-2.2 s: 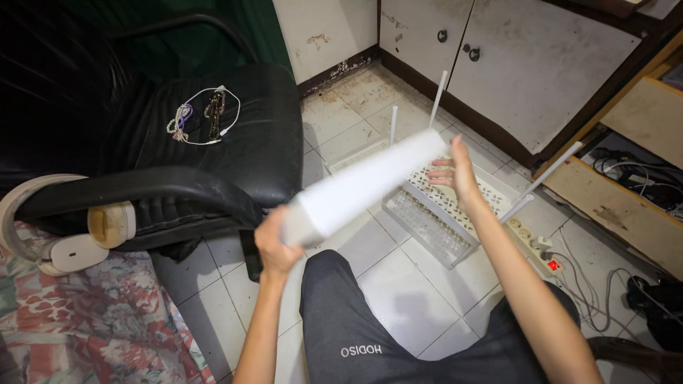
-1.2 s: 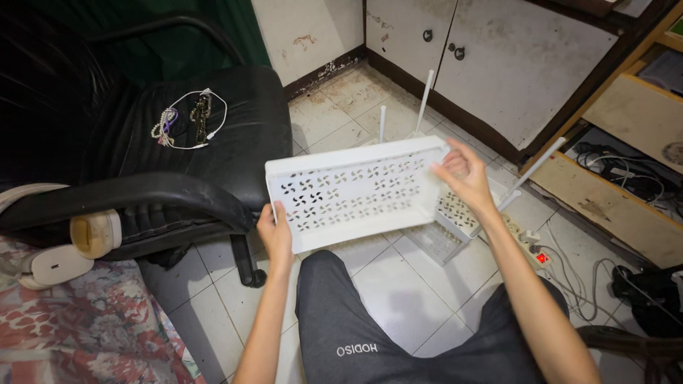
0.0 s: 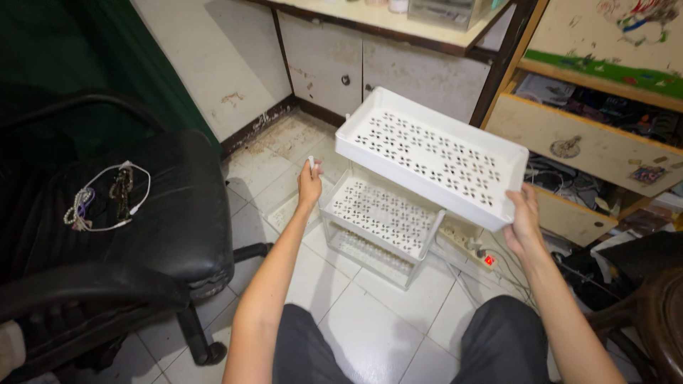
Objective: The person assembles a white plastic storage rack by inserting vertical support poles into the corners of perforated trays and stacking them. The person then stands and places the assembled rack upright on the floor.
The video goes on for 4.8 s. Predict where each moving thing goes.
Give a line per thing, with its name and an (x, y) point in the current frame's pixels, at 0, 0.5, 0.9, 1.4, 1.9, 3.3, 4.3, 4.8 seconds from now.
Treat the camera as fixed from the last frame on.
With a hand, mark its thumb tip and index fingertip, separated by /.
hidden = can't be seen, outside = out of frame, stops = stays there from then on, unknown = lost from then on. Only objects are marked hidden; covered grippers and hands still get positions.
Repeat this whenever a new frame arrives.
white perforated tray: (431, 157) (390, 161) (391, 163) (395, 158) (397, 159) (398, 165) stops
white tiered rack frame: (379, 222) (385, 235) (381, 235) (379, 232) (378, 236) (381, 234) (381, 234) (388, 233)
left hand: (318, 166)/(318, 161) (318, 195)/(320, 193) (318, 193)/(322, 192) (320, 191)/(321, 192) (319, 192)/(321, 193) (312, 173)/(311, 163) (447, 224)/(454, 203) (443, 214)/(460, 205)
right hand: (509, 193)/(514, 181) (470, 172)/(469, 161) (471, 172)/(471, 161) (473, 169)/(475, 157) (474, 170)/(477, 157) (473, 179)/(475, 165) (477, 215)/(469, 210) (459, 232)/(455, 224)

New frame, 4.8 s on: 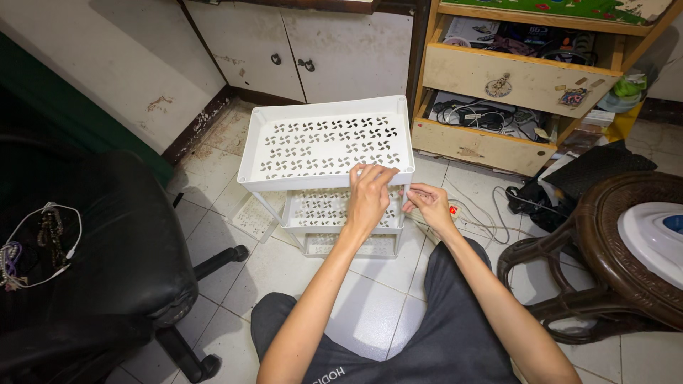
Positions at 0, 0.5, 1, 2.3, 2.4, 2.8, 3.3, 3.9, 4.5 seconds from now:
white perforated tray: (327, 145) (327, 144) (315, 159) (296, 178) (294, 174) (297, 172) (282, 174) (290, 182) (292, 179)
white tiered rack frame: (336, 213) (334, 215) (341, 229) (326, 267) (335, 253) (325, 255) (313, 234) (313, 243) (317, 237)
left hand: (382, 182)/(395, 169) (392, 185)/(395, 177) (350, 212)/(332, 217) (362, 223)/(364, 202) (339, 228)/(308, 208) (282, 243)/(264, 236) (201, 210)/(211, 205) (364, 174)/(357, 152) (357, 170)/(365, 160)
right hand: (408, 193)/(403, 187) (426, 156)/(422, 144) (391, 179)/(387, 178) (370, 178)/(360, 185) (361, 187)/(353, 194) (354, 195)/(350, 200) (337, 218)/(336, 205) (375, 167)/(370, 161) (395, 141)/(386, 136)

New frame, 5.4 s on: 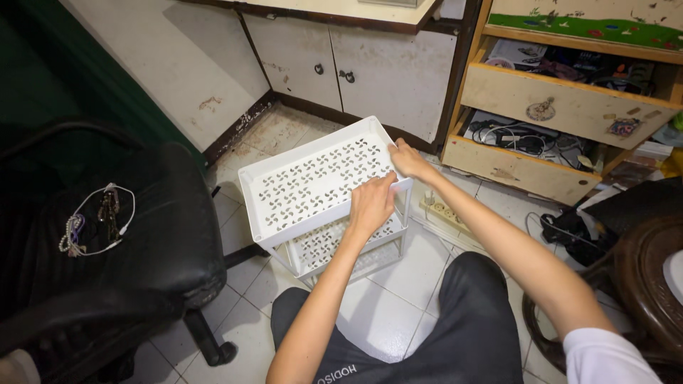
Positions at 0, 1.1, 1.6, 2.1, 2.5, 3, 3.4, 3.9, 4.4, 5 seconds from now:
white tiered rack frame: (341, 243) (348, 245) (340, 263) (339, 262) (344, 264) (350, 251) (351, 255) (352, 243) (340, 247) (320, 247)
left hand: (395, 190)/(392, 184) (354, 213)/(354, 216) (387, 229)/(387, 215) (382, 232)/(385, 227) (349, 228)/(340, 236) (282, 219)/(285, 212) (352, 229)/(356, 205) (350, 217)/(352, 206) (323, 199)/(304, 179) (391, 225)/(389, 220)
right hand: (390, 143)/(395, 145) (412, 166)/(412, 163) (395, 166)/(399, 170) (381, 172)/(390, 156) (372, 170)/(382, 143) (402, 149)/(400, 151) (417, 120)/(419, 132) (401, 138)/(397, 149) (386, 210)/(392, 182) (384, 114)/(392, 107)

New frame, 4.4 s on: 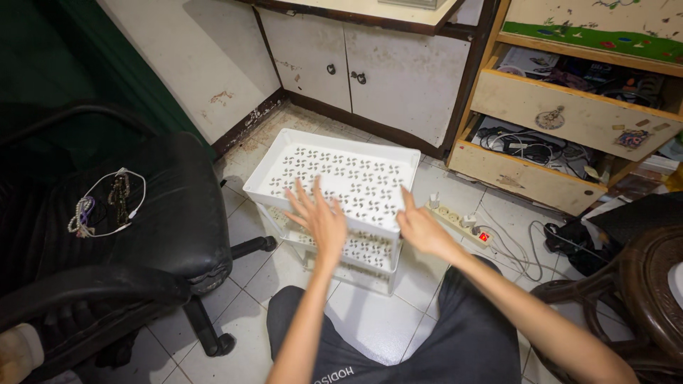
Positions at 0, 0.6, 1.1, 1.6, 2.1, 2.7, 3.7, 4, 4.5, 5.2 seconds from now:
white perforated tray: (334, 181) (338, 182) (337, 179) (342, 181) (335, 166) (364, 154) (362, 126) (356, 129) (351, 138) (351, 138)
white tiered rack frame: (352, 247) (334, 245) (334, 240) (368, 255) (348, 244) (352, 216) (364, 197) (362, 201) (359, 223) (360, 220)
left hand: (338, 199)/(321, 178) (406, 228)/(404, 222) (406, 227)/(405, 219) (360, 249)/(364, 242) (300, 219)/(284, 201) (389, 250)/(378, 213) (362, 249)/(343, 225) (352, 227)/(354, 216) (389, 253)/(381, 236) (389, 229)/(381, 226)
right hand: (399, 214)/(406, 187) (401, 119)/(409, 113) (400, 136)/(410, 130) (398, 177)/(394, 173) (374, 210)/(379, 184) (386, 203)/(390, 182) (341, 172)/(350, 171) (332, 188)/(340, 170) (460, 259)/(461, 245) (450, 282)/(450, 276)

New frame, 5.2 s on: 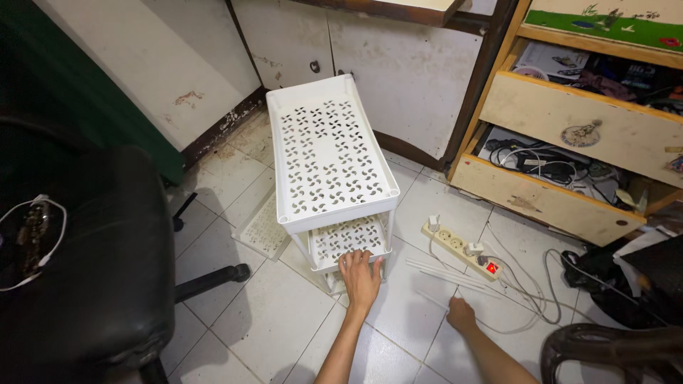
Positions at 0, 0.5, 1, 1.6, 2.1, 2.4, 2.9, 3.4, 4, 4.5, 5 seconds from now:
white perforated tray: (330, 151) (330, 151) (335, 164) (337, 163) (336, 169) (329, 166) (329, 166) (329, 166) (336, 161) (337, 163) (343, 160)
white tiered rack frame: (348, 240) (347, 249) (337, 259) (336, 260) (337, 263) (339, 262) (339, 262) (339, 262) (345, 259) (349, 267) (353, 265)
white support pole: (450, 310) (450, 235) (450, 183) (404, 196) (398, 199) (407, 189) stops
white support pole: hidden hidden hidden hidden hidden hidden (449, 284) (446, 296) (489, 205) (298, 177) (280, 184)
left hand: (380, 260)/(370, 256) (373, 277)/(367, 264) (400, 238)/(381, 214) (397, 232)/(390, 218) (399, 232)/(390, 222) (399, 279)/(386, 252) (409, 332)/(404, 314) (404, 333)/(401, 321) (315, 235)/(263, 203) (313, 249)/(265, 212) (311, 244)/(293, 219)
right hand: (450, 310)/(450, 304) (444, 234)/(443, 234) (422, 157)/(419, 154) (404, 172)/(399, 169) (399, 193)/(395, 183) (447, 232)/(447, 230) (452, 293)/(447, 287) (441, 298)/(440, 293) (478, 213)/(476, 201) (293, 189)/(292, 173) (279, 199)/(273, 184)

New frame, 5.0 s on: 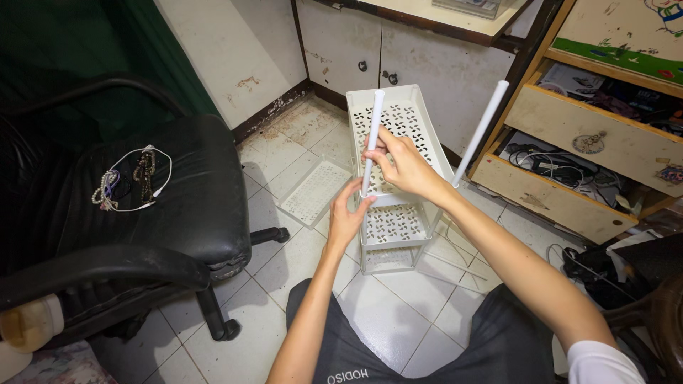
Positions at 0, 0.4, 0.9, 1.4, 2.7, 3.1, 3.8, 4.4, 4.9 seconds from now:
white perforated tray: (397, 141) (398, 144) (401, 145) (395, 145) (386, 162) (375, 156) (377, 153) (377, 157) (374, 159)
white tiered rack frame: (394, 226) (395, 228) (398, 231) (395, 228) (394, 227) (375, 235) (367, 229) (371, 234) (372, 239)
white support pole: (372, 143) (367, 145) (370, 148) (367, 57) stops
white support pole: (454, 282) (454, 282) (454, 282) (454, 282) (454, 282) (454, 282) (452, 291) (474, 130) (418, 157)
left hand: (372, 199)/(360, 179) (372, 205)/(364, 181) (371, 209)/(367, 178) (377, 202)/(382, 190) (395, 228)/(385, 198) (389, 216)/(387, 211) (393, 215)/(386, 205) (392, 220)/(385, 210) (388, 220)/(384, 210)
right hand: (371, 153)/(368, 142) (367, 158)/(369, 150) (368, 168)/(370, 159) (402, 206)/(403, 201) (414, 168)/(448, 148) (438, 186)/(439, 188) (444, 291)/(435, 279) (469, 144)/(468, 136) (415, 165)/(410, 155)

